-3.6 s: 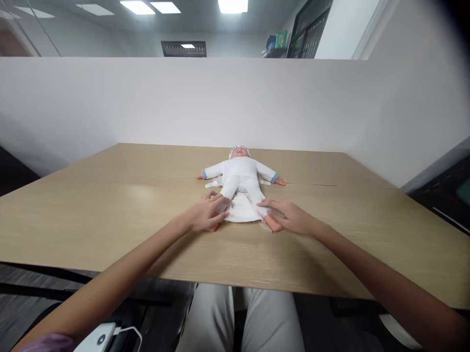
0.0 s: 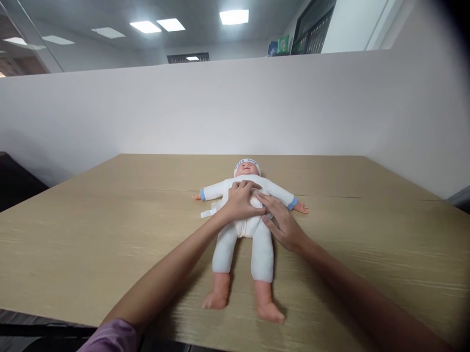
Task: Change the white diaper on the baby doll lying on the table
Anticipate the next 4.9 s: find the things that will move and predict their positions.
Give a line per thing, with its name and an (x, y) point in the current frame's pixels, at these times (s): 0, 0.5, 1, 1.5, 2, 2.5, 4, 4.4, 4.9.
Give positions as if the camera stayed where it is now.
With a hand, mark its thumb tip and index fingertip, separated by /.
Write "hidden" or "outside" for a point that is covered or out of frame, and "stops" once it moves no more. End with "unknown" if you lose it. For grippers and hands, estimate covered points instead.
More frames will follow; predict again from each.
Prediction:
left hand: (266, 211)/(263, 191) (215, 210)/(212, 208) unknown
right hand: (263, 216)/(256, 196) (257, 205)/(252, 196) (229, 199)/(240, 196) (232, 193)/(242, 198) (245, 188)/(245, 191) (255, 236)/(256, 239) (259, 227)/(264, 226) (254, 233)/(256, 236) (258, 228)/(261, 232)

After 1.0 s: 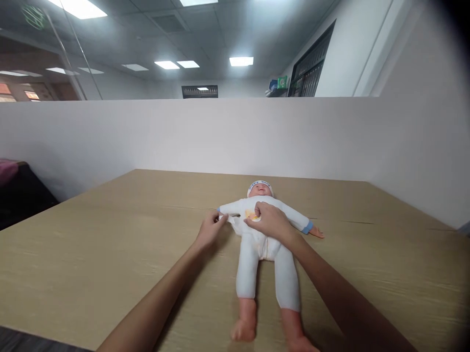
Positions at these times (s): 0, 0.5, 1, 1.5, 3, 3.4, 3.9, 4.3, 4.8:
right hand: (248, 219)/(259, 217) (252, 214)/(261, 219) (264, 210)/(266, 213) (277, 260)/(279, 263) (281, 250)/(285, 250) (276, 256)/(278, 260) (280, 251)/(283, 256) (292, 236)/(297, 244) (284, 216)/(289, 226)

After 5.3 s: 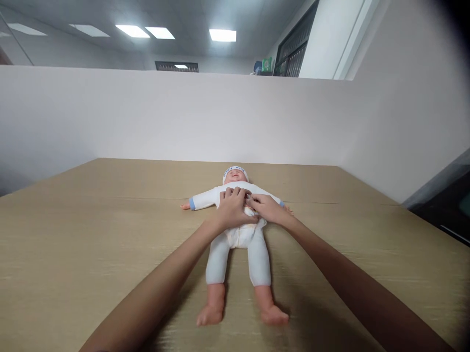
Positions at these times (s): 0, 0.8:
right hand: (246, 200)/(254, 208) (266, 219)/(257, 201)

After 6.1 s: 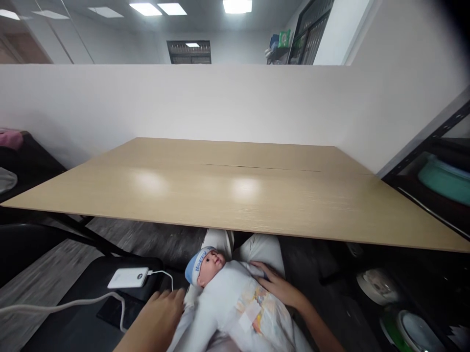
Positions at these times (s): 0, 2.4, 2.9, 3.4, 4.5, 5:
baby doll in white outfit: (234, 303) (235, 287) (233, 285) (223, 298) (246, 283) (261, 236)
white diaper: (264, 318) hidden hidden (271, 268) hidden hidden
left hand: (217, 267)/(221, 268) (295, 330)/(293, 300) (290, 319)/(290, 295) (292, 324)/(284, 317) (206, 290)/(196, 269) (230, 213)/(228, 201)

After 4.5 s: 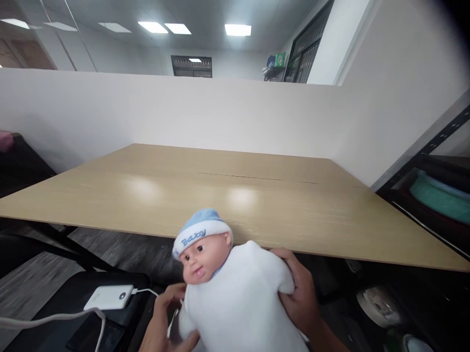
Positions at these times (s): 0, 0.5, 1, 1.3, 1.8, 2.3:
baby doll in white outfit: (241, 311) (258, 252) (250, 242) (244, 209) (244, 182) (242, 175)
left hand: (197, 318)/(186, 292) (226, 227)/(225, 214) (209, 223)/(208, 213) (211, 198)/(209, 192) (216, 175)/(213, 170) (214, 170)/(212, 162)
right hand: (276, 281)/(268, 262) (288, 230)/(289, 227) (290, 231)/(286, 222) (273, 201)/(272, 199) (269, 181)/(269, 177) (267, 176)/(268, 169)

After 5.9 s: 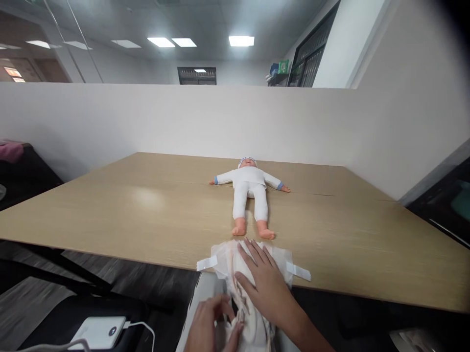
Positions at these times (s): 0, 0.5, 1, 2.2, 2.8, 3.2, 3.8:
baby doll in white outfit: (250, 186) (250, 186) (250, 184) (244, 168) (248, 179) stops
white diaper: (251, 288) (251, 279) (249, 275) (245, 211) stops
left hand: (234, 314)/(228, 296) (233, 221)/(256, 206) (258, 221)/(268, 218) (261, 179)/(265, 171) (235, 214)/(243, 199) (226, 219)/(237, 205) (228, 206)/(238, 205)
right hand: (239, 272)/(237, 245) (239, 272)/(238, 246) (241, 266)/(238, 241) (254, 194)/(252, 196) (269, 212)/(257, 205) (270, 214)/(260, 214) (272, 210)/(261, 207)

